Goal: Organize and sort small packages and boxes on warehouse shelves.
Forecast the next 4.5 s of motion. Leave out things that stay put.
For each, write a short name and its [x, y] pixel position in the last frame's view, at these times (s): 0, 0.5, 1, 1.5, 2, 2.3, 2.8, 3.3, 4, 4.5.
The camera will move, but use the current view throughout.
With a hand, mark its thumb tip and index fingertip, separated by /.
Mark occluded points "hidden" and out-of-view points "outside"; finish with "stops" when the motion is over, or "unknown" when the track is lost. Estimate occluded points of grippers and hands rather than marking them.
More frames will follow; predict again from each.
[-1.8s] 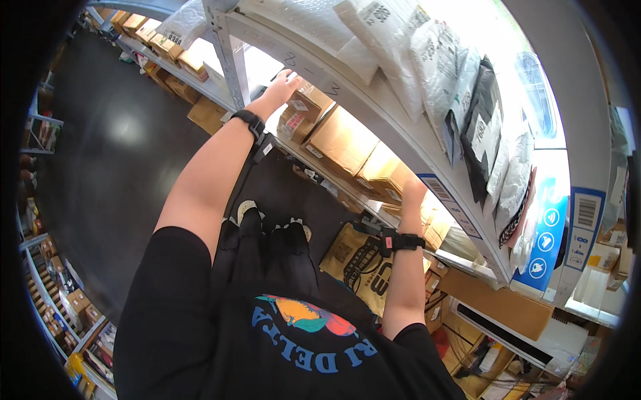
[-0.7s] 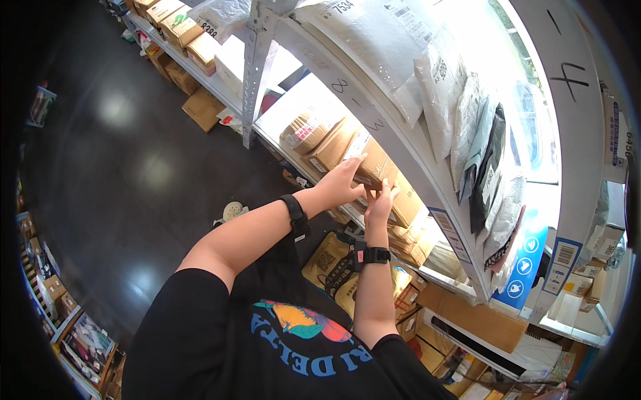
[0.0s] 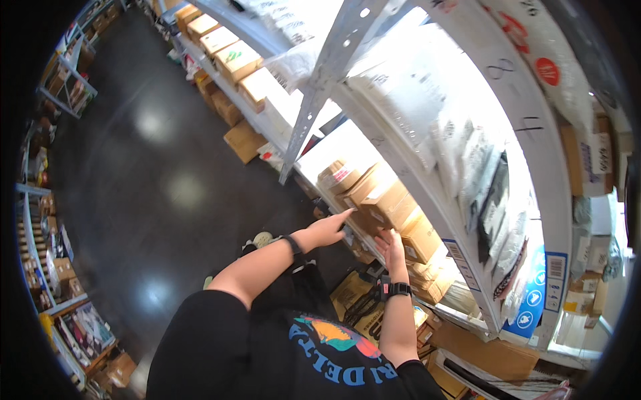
brown cardboard box: [388, 204] [405, 239] [405, 239] [405, 239] hidden hidden hidden hidden hidden hidden
left hand: [340, 233]/[348, 209] [285, 231]/[296, 222] unknown
right hand: [391, 229]/[387, 228] [432, 269]/[428, 254] [458, 310]/[463, 295] [421, 251]/[415, 233] [207, 117]/[184, 111] [173, 64]/[158, 64] [183, 24]/[170, 24] [141, 6]/[134, 8] outside outside

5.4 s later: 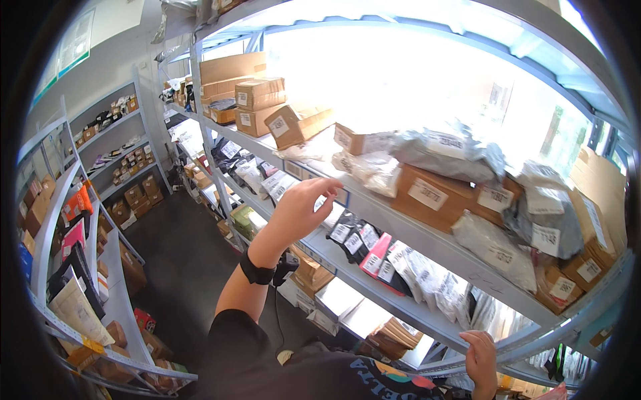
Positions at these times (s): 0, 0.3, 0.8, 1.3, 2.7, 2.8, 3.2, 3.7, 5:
small translucent white mailer: [472, 305] [472, 305] [472, 305] [472, 305] [489, 318] [493, 320] [427, 286] [451, 286] [478, 298]
left hand: [331, 194]/[337, 184] [285, 131]/[256, 112] [283, 189]/[283, 175] [310, 245]/[321, 242] [412, 319]/[420, 321] [416, 317]/[427, 317] [426, 293]/[434, 292] [428, 284]/[438, 275] [383, 243]/[390, 235]
right hand: [471, 347]/[465, 338] [429, 321]/[421, 304] [377, 271]/[377, 254] [477, 305]/[493, 303] [476, 334]/[487, 323] [481, 335]/[493, 325] [422, 316]/[432, 301] [433, 313]/[453, 295] [464, 319]/[481, 311]

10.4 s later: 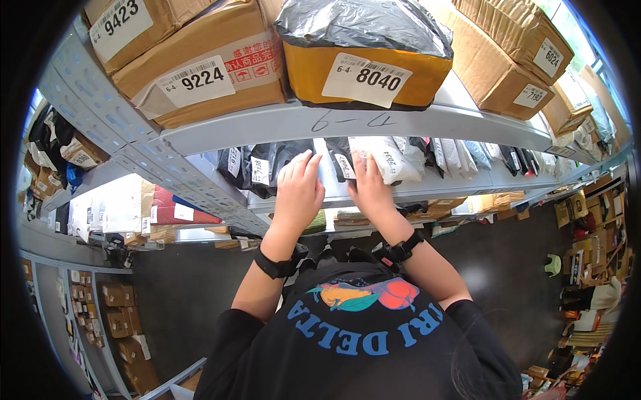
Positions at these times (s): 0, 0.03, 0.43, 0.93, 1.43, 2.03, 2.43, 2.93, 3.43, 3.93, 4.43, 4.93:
black mailer labeled 2083: [342, 160] [342, 160] [326, 151] [316, 154] [331, 165] [291, 158] [289, 167] stops
white padded mailer labeled 2804: [388, 160] [388, 160] [388, 164] [383, 162] [371, 161] [346, 163] [343, 164] [342, 161] [335, 160] [337, 158] [336, 157] [328, 162]
pale blue mailer labeled 4873: hidden hidden hidden hidden [404, 154] [404, 154] [380, 148] [387, 144] [381, 153] [385, 154] [385, 154] [367, 159]
dark gray mailer labeled 6149: hidden hidden hidden hidden hidden [420, 146] [420, 146] [420, 146] [420, 146] [409, 140] [450, 146] [413, 154]
left hand: [314, 182]/[316, 161] [315, 181]/[315, 160] [306, 184]/[302, 164] [326, 182]/[328, 160] [306, 180]/[319, 161] [294, 184]/[303, 163] [336, 189]/[349, 164] [331, 175]/[346, 157] [333, 178]/[340, 157] [344, 186]/[352, 162] [365, 186]/[372, 164] [369, 148]/[357, 145]
right hand: [357, 182]/[357, 150] [360, 181]/[361, 149] [340, 167]/[336, 139] [333, 198]/[331, 175] [377, 182]/[371, 158] [320, 187]/[322, 162] [391, 163]/[393, 136] [400, 151]/[397, 138] [412, 166]/[412, 150] [408, 145]/[419, 135] [445, 139]/[452, 129] [412, 170]/[404, 148]

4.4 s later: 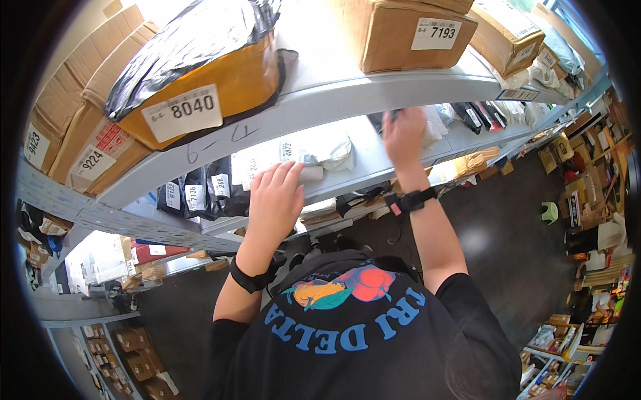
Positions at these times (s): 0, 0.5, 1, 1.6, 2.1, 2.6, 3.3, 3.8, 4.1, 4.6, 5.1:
pale blue mailer labeled 4873: [317, 148] [302, 157] [289, 158] [297, 145] stops
dark gray mailer labeled 6149: [381, 122] [338, 143] [326, 148] [349, 142] [336, 143] [342, 136] stops
pink mailer: hidden [343, 132] [326, 139] [344, 132] [359, 127] [369, 125] [338, 137] [321, 140] [323, 139] [351, 128] [351, 128]
black mailer labeled 9068: hidden [369, 126] [369, 126] [389, 120] [401, 116] [405, 114] [407, 115] [388, 124] [364, 133] [371, 134] [371, 134]
white mailer labeled 2777: [377, 132] [377, 132] [377, 132] [392, 133] hidden hidden hidden hidden [372, 133] [389, 123] [377, 124]
white mailer labeled 3233: [395, 132] [395, 132] [395, 132] [395, 132] hidden hidden hidden [419, 122] [402, 134] [424, 130] [424, 130]
white mailer labeled 6819: [411, 130] [411, 130] [411, 130] [411, 130] hidden hidden hidden [452, 123] stops
left hand: [298, 188]/[300, 163] [302, 145]/[291, 145] [280, 166]/[275, 156] [348, 148]/[347, 125] [331, 145]/[324, 119] [349, 109]/[336, 101] [375, 160]/[376, 136] [358, 156]/[345, 137] [340, 167]/[331, 147] [344, 162]/[350, 141] [384, 139]/[378, 137]
right hand: [384, 114]/[390, 102] [355, 155]/[340, 136] [333, 168]/[320, 147] [350, 158]/[349, 132] [395, 124]/[397, 113] [395, 123]/[397, 106] [395, 126]/[396, 109] [380, 133]/[377, 113] [353, 163]/[348, 137] [388, 157]/[381, 151] [400, 169]/[401, 170]

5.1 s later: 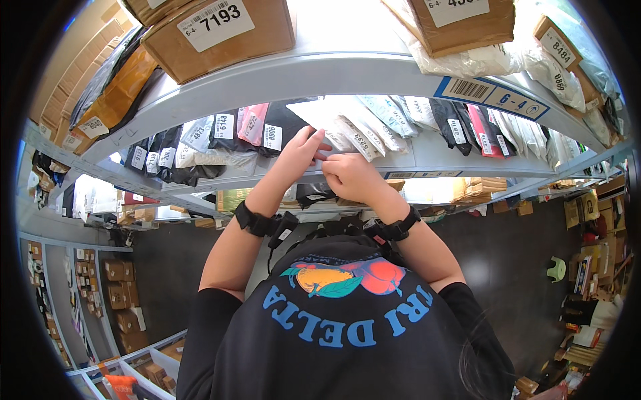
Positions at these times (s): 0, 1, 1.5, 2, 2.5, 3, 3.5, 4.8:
black mailer labeled 9068: [279, 130] [259, 126] stops
white mailer labeled 2777: [317, 120] [293, 115] [280, 119] [275, 127] [272, 127] [260, 129] stops
white mailer labeled 3233: [340, 132] [340, 132] [343, 133] [325, 130] [322, 125] [300, 122] [310, 130] [291, 131]
white mailer labeled 6819: [359, 136] [359, 136] [359, 136] [359, 136] [359, 136] [344, 126] [328, 127] [327, 125]
left hand: [322, 137]/[323, 135] [306, 141]/[313, 122] [307, 136]/[304, 123] [318, 125]/[312, 132] [316, 131]/[310, 113] [308, 152]/[315, 133] [295, 131]/[289, 110] [340, 142]/[343, 125]
right hand: [329, 173]/[330, 175] [313, 157]/[306, 136] [323, 165]/[319, 168] [333, 189]/[322, 195] [352, 160]/[341, 157] [354, 150]/[344, 123] [355, 144]/[349, 119] [329, 180]/[323, 159]

